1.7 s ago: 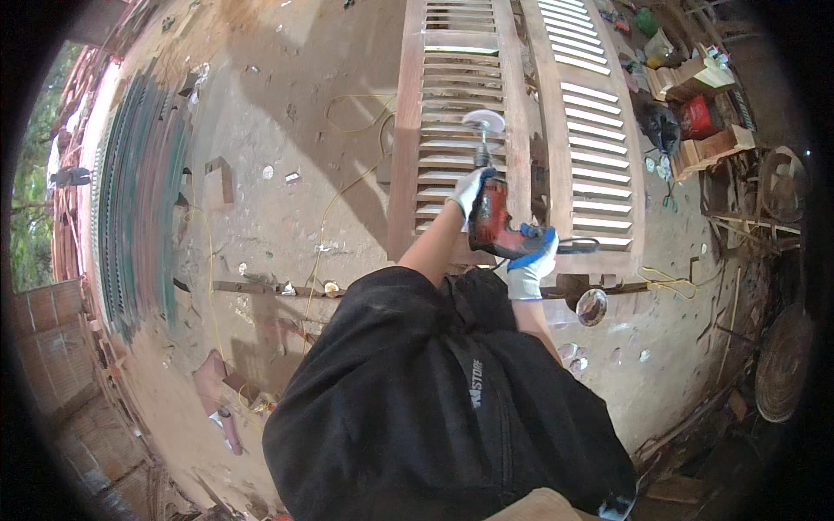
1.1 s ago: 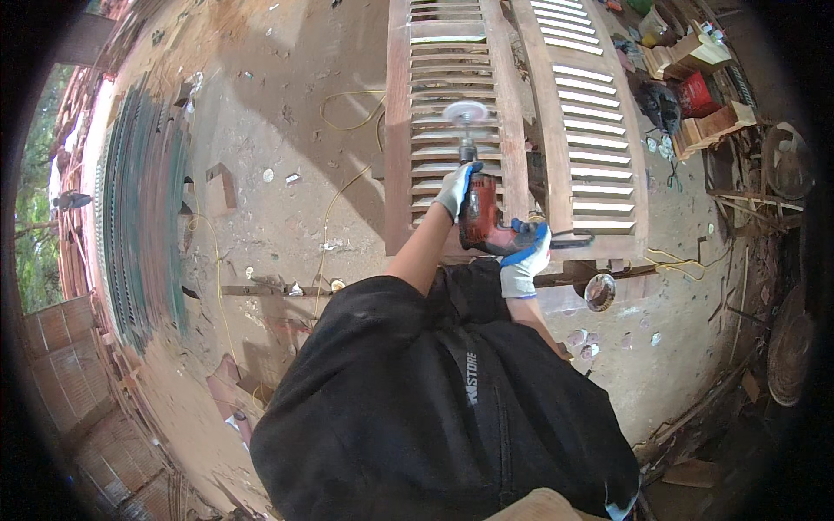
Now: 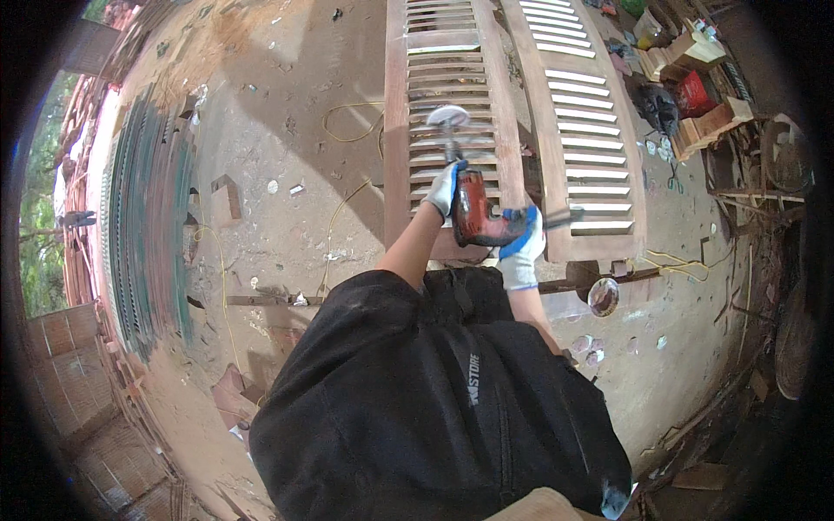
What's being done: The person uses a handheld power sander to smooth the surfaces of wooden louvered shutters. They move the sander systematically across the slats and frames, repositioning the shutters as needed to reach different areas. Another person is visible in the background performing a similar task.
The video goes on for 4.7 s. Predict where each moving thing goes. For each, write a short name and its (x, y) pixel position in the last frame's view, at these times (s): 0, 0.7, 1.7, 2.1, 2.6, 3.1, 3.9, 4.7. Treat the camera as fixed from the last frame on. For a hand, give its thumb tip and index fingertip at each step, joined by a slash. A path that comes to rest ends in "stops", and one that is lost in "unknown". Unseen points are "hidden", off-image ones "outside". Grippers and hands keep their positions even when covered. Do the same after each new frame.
red power drill with sanding disc: (470, 204) (448, 186) (453, 185) (456, 181) (451, 189) (493, 188) (463, 187) (450, 186)
left hand: (463, 162)/(469, 171) (444, 145)/(447, 155) (446, 148)/(451, 154) (449, 144)/(455, 152) (441, 152)/(447, 159) (487, 147)/(491, 156) (458, 148)/(461, 157) (441, 147)/(445, 156)
right hand: (533, 207)/(528, 211) (512, 188)/(505, 193) (514, 179)/(511, 183) (516, 174)/(510, 180) (511, 187)/(507, 193) (553, 197)/(547, 201) (520, 187)/(518, 192) (507, 184)/(506, 189)

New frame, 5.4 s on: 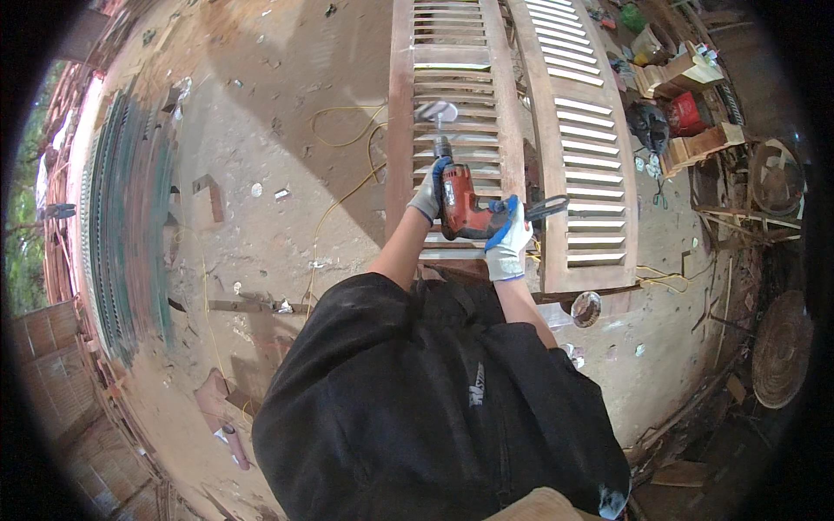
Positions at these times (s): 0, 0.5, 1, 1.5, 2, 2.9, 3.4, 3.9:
red power drill with sanding disc: (457, 197) (461, 194) (469, 194) (489, 196) (462, 200) (460, 206) (450, 198) (491, 186)
left hand: (448, 157)/(461, 168) (447, 155)/(466, 166) (453, 153)/(472, 165) (480, 155)/(493, 172) (459, 157)/(469, 173) (448, 166)/(463, 179) (443, 156)/(458, 168) (481, 146)/(495, 159)
right hand: (514, 197)/(511, 204) (523, 187)/(518, 192) (536, 188)/(532, 193) (551, 208)/(545, 214) (526, 209)/(521, 216) (525, 211)/(521, 217) (515, 204)/(512, 207) (520, 190)/(525, 187)

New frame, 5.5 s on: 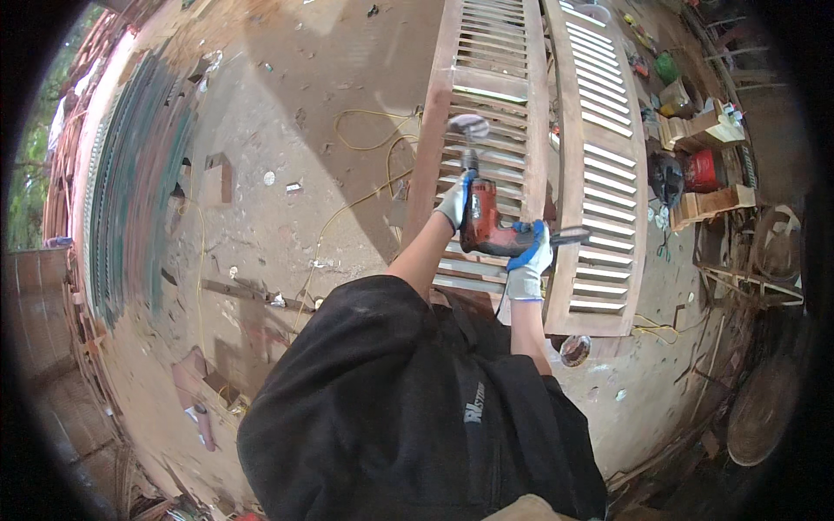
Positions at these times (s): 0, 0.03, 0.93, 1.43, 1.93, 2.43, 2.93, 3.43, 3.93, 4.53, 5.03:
red power drill with sanding disc: (481, 212) (478, 211) (524, 219) (497, 212) (475, 206) (498, 193) (483, 190) (489, 190) (505, 197) (510, 201) (514, 219)
left hand: (475, 169)/(491, 187) (471, 168)/(488, 186) (528, 177)/(538, 196) (498, 168)/(508, 188) (468, 160)/(483, 177) (498, 152)/(511, 166) (477, 150)/(489, 161) (488, 149)/(499, 163) (505, 157)/(509, 168) (512, 160)/(517, 173) (519, 178)/(519, 190)
right hand: (539, 221)/(535, 226) (537, 219)/(533, 223) (575, 246)/(570, 247) (549, 230)/(547, 233) (531, 216)/(528, 219) (554, 208)/(550, 210) (540, 195)/(537, 198) (541, 198)/(538, 201) (559, 217)/(556, 219) (563, 226)/(559, 228) (564, 246)/(560, 249)

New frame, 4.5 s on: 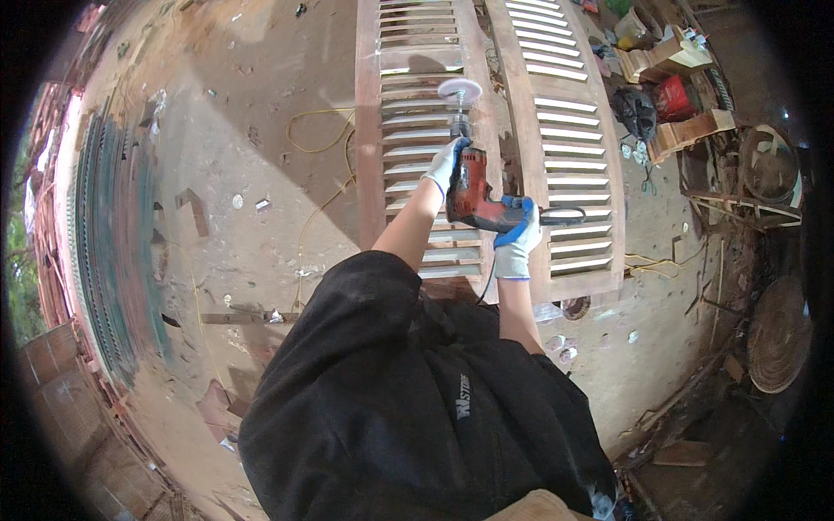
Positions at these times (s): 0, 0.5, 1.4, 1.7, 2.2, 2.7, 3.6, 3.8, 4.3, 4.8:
red power drill with sanding disc: (468, 182) (475, 200) (431, 178) (445, 173) (423, 158) (419, 163) (468, 164) (465, 162) (463, 167) (456, 163)
left hand: (463, 138)/(471, 150) (473, 156)/(477, 168) (420, 136)/(433, 146) (434, 127)/(449, 141) (415, 116)/(426, 127) (415, 122)/(425, 133) (458, 122)/(467, 135) (455, 122)/(466, 136) stops
right hand: (528, 199)/(524, 201) (534, 218)/(530, 222) (496, 178)/(490, 181) (509, 173)/(507, 175) (480, 155)/(478, 160) (474, 167)/(469, 170) (525, 173)/(521, 175) (525, 168)/(522, 171) (519, 177)/(517, 177) (513, 173)/(511, 173)

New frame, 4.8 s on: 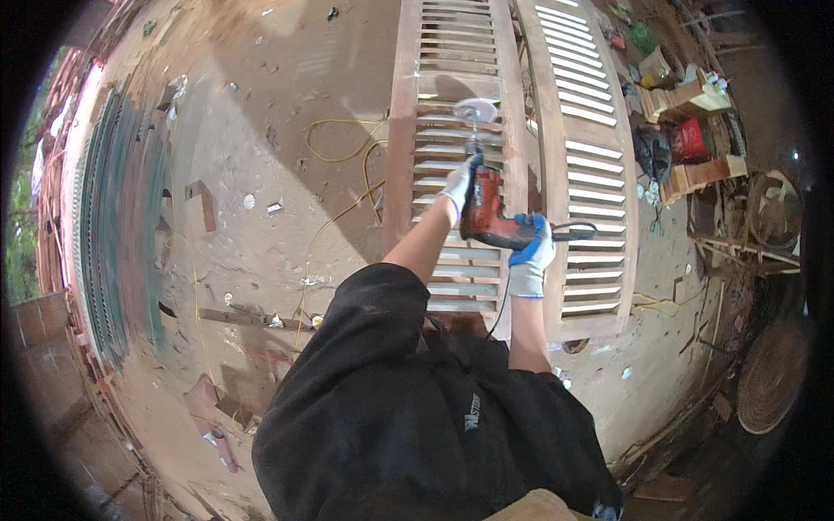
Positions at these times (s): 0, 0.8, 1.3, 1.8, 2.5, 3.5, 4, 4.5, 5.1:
red power drill with sanding disc: (482, 201) (459, 180) (452, 175) (497, 181) (502, 181) (425, 303) (407, 375) (477, 424) (526, 434)
left hand: (479, 157)/(490, 174) (460, 137)/(469, 154) (438, 130)/(451, 142) (484, 140)/(493, 155) (499, 137)/(509, 152) (397, 266)/(417, 261) (372, 345)/(392, 334) (450, 400)/(462, 391) (513, 407)/(524, 403)
right hand: (538, 217)/(536, 217) (508, 194)/(503, 195) (509, 178)/(510, 180) (554, 192)/(552, 192) (554, 200)/(550, 200) (481, 328)/(480, 323) (458, 407)/(460, 395) (532, 433)/(530, 422) (576, 442)/(575, 435)

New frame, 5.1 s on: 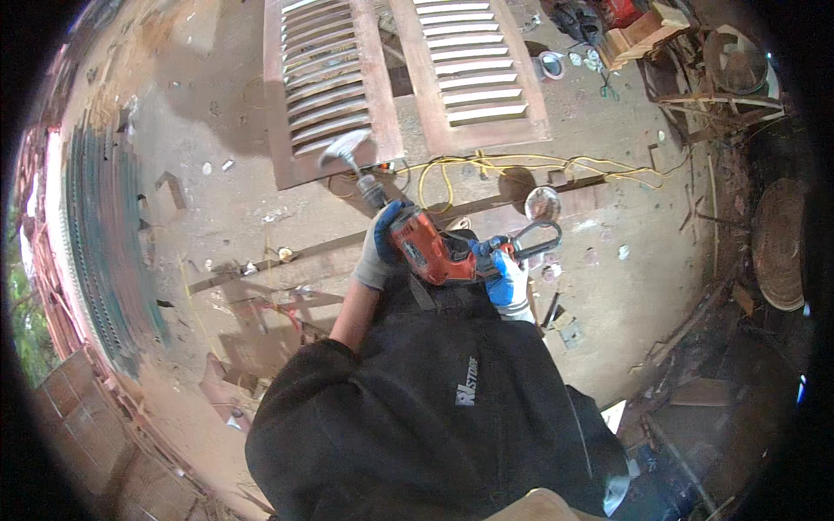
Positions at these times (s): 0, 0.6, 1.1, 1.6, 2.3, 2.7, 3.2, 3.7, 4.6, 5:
red power drill with sanding disc: (421, 244) (506, 204) (491, 205) (485, 213) (519, 198) (556, 192) (511, 206) (493, 208) (474, 192) (481, 193)
left hand: (395, 209)/(410, 206) (504, 161)/(507, 168) (485, 162)/(492, 171) (475, 169)/(478, 169) (501, 160)/(507, 166) (539, 155)/(545, 162) (510, 165)/(508, 169) (481, 165)/(486, 164) (471, 147)/(475, 154) (473, 149)/(478, 153)
right hand: (499, 251)/(496, 243) (548, 220)/(543, 216) (535, 222)/(536, 217) (543, 222)/(540, 226) (581, 196)/(578, 199) (611, 190)/(612, 195) (572, 219)/(567, 224) (556, 213)/(553, 219) (538, 200)/(536, 208) (547, 199)/(543, 205)

